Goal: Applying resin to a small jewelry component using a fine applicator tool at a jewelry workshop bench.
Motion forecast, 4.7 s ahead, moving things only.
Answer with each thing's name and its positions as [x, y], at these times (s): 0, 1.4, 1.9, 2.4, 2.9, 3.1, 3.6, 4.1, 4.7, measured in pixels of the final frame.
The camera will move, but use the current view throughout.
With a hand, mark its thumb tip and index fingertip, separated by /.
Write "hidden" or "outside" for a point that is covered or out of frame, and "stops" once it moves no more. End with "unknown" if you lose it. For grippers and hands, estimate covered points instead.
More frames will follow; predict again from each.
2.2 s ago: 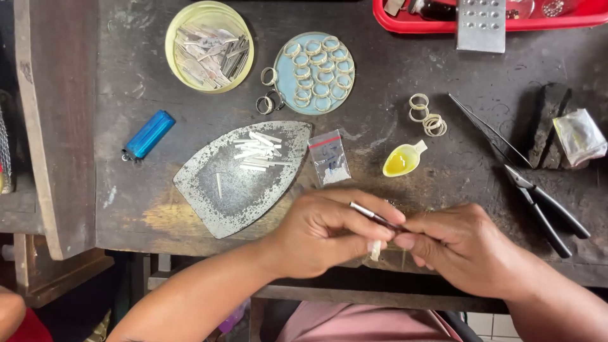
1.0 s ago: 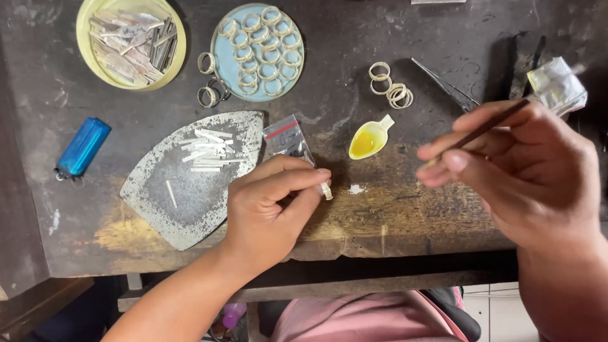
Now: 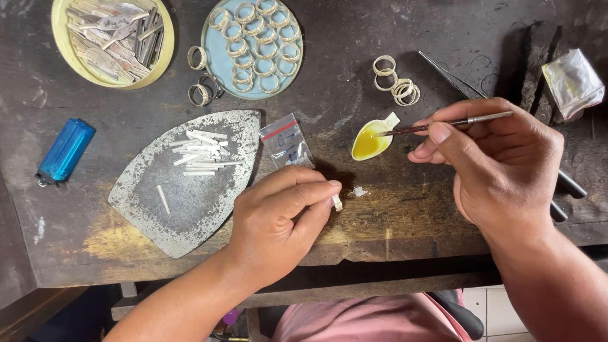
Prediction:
fine brush with dark red handle: [442, 124] [420, 201] [415, 201] [415, 200] [452, 140] [443, 133] [447, 133] [439, 202] [418, 208]
pale silver ring: [336, 201] [342, 214] stops
left hand: [331, 191]/[337, 187] [336, 202]/[346, 200] [336, 203]/[345, 200] [336, 203]/[345, 200] [334, 201]/[344, 199] [335, 198]/[345, 196] [334, 196]/[343, 193] [337, 201]/[344, 200] [338, 200]/[345, 200]
right hand: [432, 124]/[434, 118] [433, 205]/[422, 195] [424, 209]/[415, 194] [425, 205]/[415, 193] [453, 141]/[450, 135] [442, 134]/[440, 127] [447, 134]/[448, 129] [457, 207]/[446, 198] [427, 217]/[423, 199]

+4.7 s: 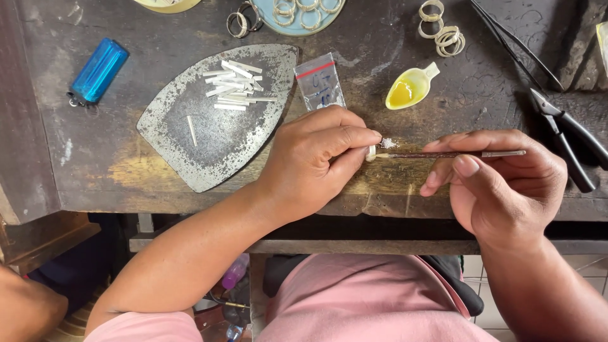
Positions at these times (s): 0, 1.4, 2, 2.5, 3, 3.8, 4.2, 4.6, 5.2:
fine brush with dark red handle: [449, 155] [481, 145] [467, 138] [466, 139] [468, 139] [468, 141] [469, 141] [474, 141] [458, 152]
right hand: [459, 163]/[456, 147] [493, 147]/[491, 139] [469, 135]/[469, 133] [467, 135]/[464, 134] [471, 133]/[469, 133] [470, 135]/[471, 136] [471, 135]/[470, 135] [476, 134]/[475, 136] [479, 151]/[465, 147]

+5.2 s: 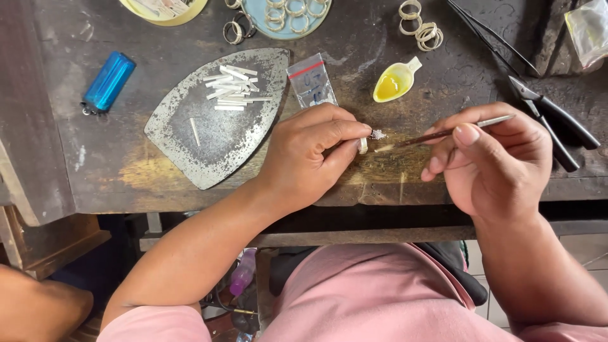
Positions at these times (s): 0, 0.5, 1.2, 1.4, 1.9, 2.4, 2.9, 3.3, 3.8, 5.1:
pale silver ring: [363, 144] [362, 146] [362, 144] [362, 143] [364, 142] [371, 136] stops
right hand: [461, 130]/[449, 128] [444, 134]/[431, 127] [445, 147]/[444, 129] [446, 147]/[444, 132] [467, 126]/[455, 125] [455, 129]/[449, 124] [458, 128]/[453, 127] stops

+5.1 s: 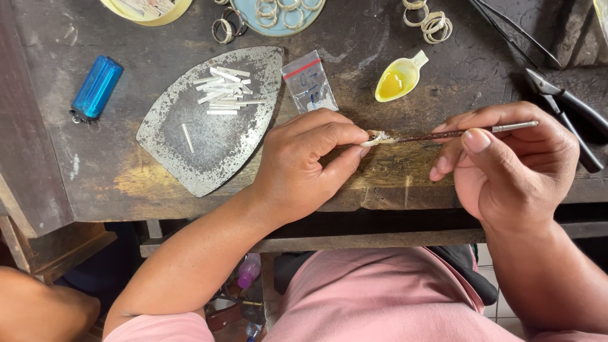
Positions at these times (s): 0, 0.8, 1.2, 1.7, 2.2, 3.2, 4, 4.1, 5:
left hand: [365, 141]/[364, 139] [365, 141]/[364, 139] [366, 140]/[365, 138] [365, 143]/[364, 140] [376, 148]/[365, 158] stops

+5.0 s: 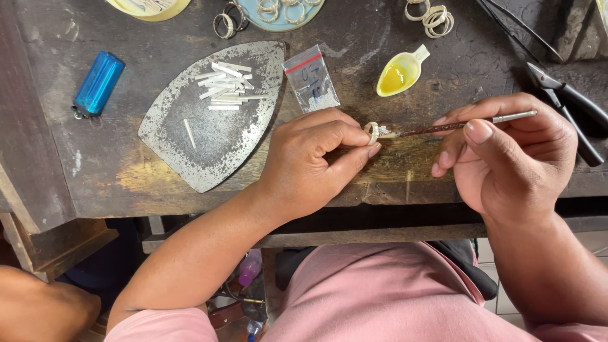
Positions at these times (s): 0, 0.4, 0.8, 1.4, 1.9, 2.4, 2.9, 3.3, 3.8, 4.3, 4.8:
left hand: [377, 143]/[367, 147] [377, 142]/[367, 147] [379, 143]/[369, 148] [379, 141]/[368, 148] [379, 141]/[368, 148] [379, 141]/[370, 146] [379, 141]/[370, 146] [374, 138]/[370, 137] stops
right hand: [470, 126]/[463, 123] [471, 127]/[462, 122] [466, 129]/[460, 124] [466, 128]/[460, 123] [464, 127]/[459, 124] [468, 127]/[461, 122] [475, 123]/[463, 120] [483, 125]/[473, 124] [478, 124]/[469, 121] stops

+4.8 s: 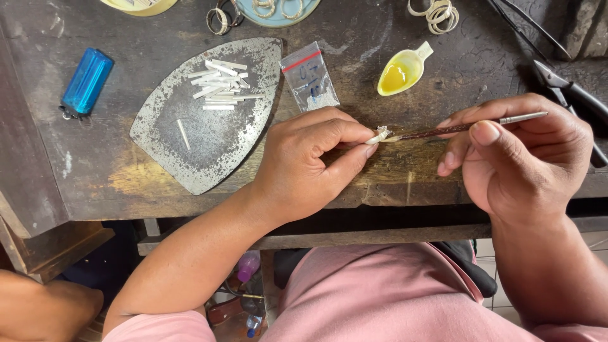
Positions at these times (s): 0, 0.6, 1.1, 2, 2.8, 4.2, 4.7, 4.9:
fine brush with dark red handle: [464, 127] [467, 127] [478, 123] [438, 183] [522, 95] [498, 69] [466, 117] [462, 119]
pale silver ring: [378, 137] [378, 136] [376, 135] [374, 140] [377, 129] [375, 111] stops
left hand: [374, 141]/[371, 140] [374, 141]/[373, 138] [374, 141]/[370, 144] [373, 147]/[368, 153] [380, 145]/[369, 152] [381, 125]/[370, 130] [385, 131]/[372, 133] [385, 130]/[373, 133]
right hand: [480, 127]/[472, 124] [482, 127]/[473, 124] [500, 119]/[487, 120] [456, 210]/[427, 212] [545, 106]/[525, 85] [509, 64]/[507, 61] [491, 122]/[479, 111] [485, 124]/[476, 112]

